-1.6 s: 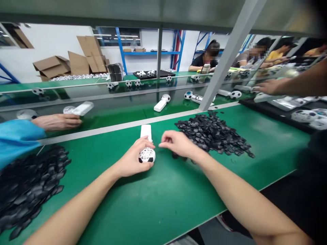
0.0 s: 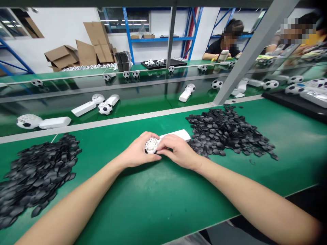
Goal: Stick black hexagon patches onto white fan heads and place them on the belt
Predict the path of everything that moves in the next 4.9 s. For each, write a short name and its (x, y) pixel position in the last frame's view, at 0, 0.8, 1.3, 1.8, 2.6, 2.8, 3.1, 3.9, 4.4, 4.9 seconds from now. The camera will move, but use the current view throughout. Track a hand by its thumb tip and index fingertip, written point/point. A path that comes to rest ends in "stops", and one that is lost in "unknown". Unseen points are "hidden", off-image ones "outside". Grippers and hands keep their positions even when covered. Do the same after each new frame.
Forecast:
white soccer-ball handheld fan: (162, 142) (150, 112) (138, 89) (208, 90) stops
white soccer-ball handheld fan: (88, 105) (88, 105) (88, 105) (88, 105) (88, 105) (88, 105) (88, 105) (88, 105) (88, 105) (148, 89)
left hand: (160, 158)/(160, 140) (151, 129)/(149, 117) (147, 114)/(140, 102) (147, 114)/(141, 104) (139, 107)/(133, 103) (137, 107)/(130, 103) (137, 107)/(130, 104) (136, 108)/(131, 106) (139, 109)/(137, 107) (143, 99)/(139, 97)
right hand: (158, 152)/(160, 153) (164, 143)/(163, 143) (174, 145)/(172, 142) (185, 147)/(184, 147) (181, 143)/(171, 145) (180, 144)/(172, 147) (180, 144)/(169, 145) (181, 146)/(166, 145) (176, 148)/(167, 151) unknown

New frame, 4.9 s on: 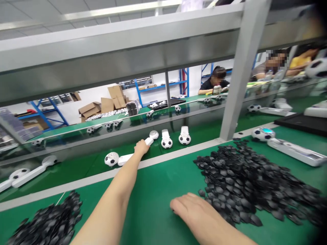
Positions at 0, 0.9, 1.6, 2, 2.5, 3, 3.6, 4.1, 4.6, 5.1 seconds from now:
white soccer-ball handheld fan: (149, 140) outside (137, 234) (140, 222) (140, 227) (133, 238) (130, 236) (131, 234) (142, 229) (142, 224)
left hand: (148, 143)/(145, 140) (159, 237)/(155, 191) (170, 220)/(166, 189) (144, 209)/(158, 186) (151, 219)/(163, 190) (173, 233)/(163, 190) (171, 226)/(164, 193) (169, 225)/(165, 196) (170, 229)/(162, 193) (163, 233)/(168, 200)

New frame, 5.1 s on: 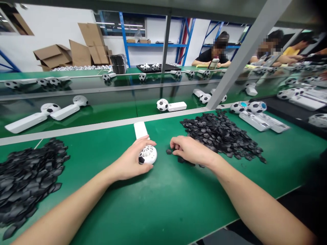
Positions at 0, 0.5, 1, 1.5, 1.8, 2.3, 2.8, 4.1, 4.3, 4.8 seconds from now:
white soccer-ball handheld fan: (145, 145) (144, 146) (141, 146) (142, 146) (148, 144) (151, 143) (150, 147) (149, 89) stops
white soccer-ball handheld fan: (69, 109) (69, 109) (69, 109) (69, 109) (69, 109) (69, 109) (69, 109) (69, 109) (126, 92) (129, 102)
left hand: (150, 165)/(156, 145) (147, 166)/(156, 147) (155, 164)/(158, 150) (151, 163)/(157, 152) (153, 162)/(152, 144) (148, 161)/(152, 144) (144, 162)/(152, 147) (136, 100)/(133, 97) (127, 103)/(124, 101) (126, 121)/(125, 110)
right hand: (175, 151)/(174, 152) (161, 156)/(157, 156) (154, 157)/(152, 159) (151, 158)/(156, 156) (168, 145)/(169, 145) (171, 152)/(168, 154) (155, 157)/(154, 160) (189, 135)/(186, 134) (195, 137)/(185, 137) (195, 134)/(187, 135)

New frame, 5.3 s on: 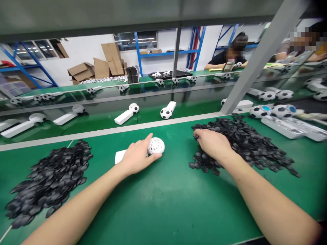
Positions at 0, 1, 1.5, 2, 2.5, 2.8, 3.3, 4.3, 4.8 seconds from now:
white soccer-ball handheld fan: (148, 148) (157, 152) (158, 150) (161, 151) (156, 152) (156, 149) stops
left hand: (160, 155)/(152, 135) (169, 162)/(162, 138) (168, 158)/(163, 141) (164, 158)/(161, 141) (152, 155)/(164, 142) (150, 154)/(164, 141) (169, 165)/(164, 142) (168, 160)/(166, 146) (164, 167)/(165, 146)
right hand: (200, 138)/(195, 138) (172, 157)/(164, 160) (166, 156)/(164, 142) (175, 142)/(174, 139) (186, 141)/(182, 141) (182, 147)/(177, 145) (169, 160)/(164, 162) (166, 156)/(162, 147) (176, 149)/(174, 147)

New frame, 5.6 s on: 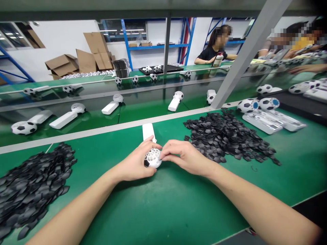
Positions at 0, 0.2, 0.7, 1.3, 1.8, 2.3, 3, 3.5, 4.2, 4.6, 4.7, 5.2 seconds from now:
white soccer-ball handheld fan: (151, 147) (151, 146) (153, 146) (154, 141) (158, 149) (158, 150) (158, 149) (157, 150) (154, 148) stops
left hand: (153, 168)/(164, 152) (161, 168)/(163, 150) (160, 165)/(161, 147) (152, 157)/(154, 142) (151, 164)/(158, 147) (157, 164)/(159, 148) (155, 163)/(160, 150) (156, 164)/(160, 151) (155, 162)/(156, 149) (153, 161)/(156, 147) (153, 160)/(156, 147) (156, 162)/(156, 147)
right hand: (163, 158)/(160, 161) (160, 160)/(157, 163) (167, 142)/(169, 144) (180, 143)/(176, 145) (160, 156)/(159, 158) (157, 159)/(160, 161) (156, 159)/(160, 158) (156, 160)/(159, 159) (154, 157)/(156, 157) (155, 156)/(156, 157) (155, 156)/(157, 156) (154, 155)/(157, 159)

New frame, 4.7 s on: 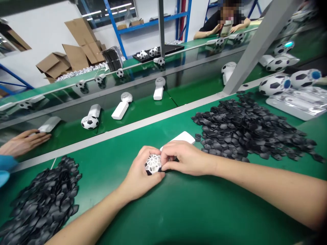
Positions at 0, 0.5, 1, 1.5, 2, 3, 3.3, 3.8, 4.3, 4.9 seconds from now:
white soccer-ball handheld fan: (161, 157) (163, 156) (162, 155) (157, 97) stops
white soccer-ball handheld fan: (122, 106) (122, 106) (122, 106) (138, 93) (133, 114) (103, 157) stops
white soccer-ball handheld fan: (159, 88) (159, 88) (159, 88) (173, 81) (183, 79) (153, 169) (162, 173) (167, 170) (167, 171) (169, 168)
left hand: (162, 172)/(163, 157) (164, 174)/(163, 156) (162, 170)/(164, 159) (152, 107)/(146, 93) (132, 128)/(133, 113) (160, 172)/(155, 139) (178, 159)/(169, 137) (174, 169)/(171, 142) (179, 168)/(172, 142) (179, 165)/(172, 143)
right hand: (162, 167)/(165, 168) (162, 169)/(165, 172) (161, 171)/(166, 166) (173, 86)/(173, 79) (184, 80)/(182, 80) (206, 163)/(200, 162) (197, 158)/(193, 163) (189, 167)/(185, 169) (180, 166)/(177, 154) (181, 164)/(173, 147)

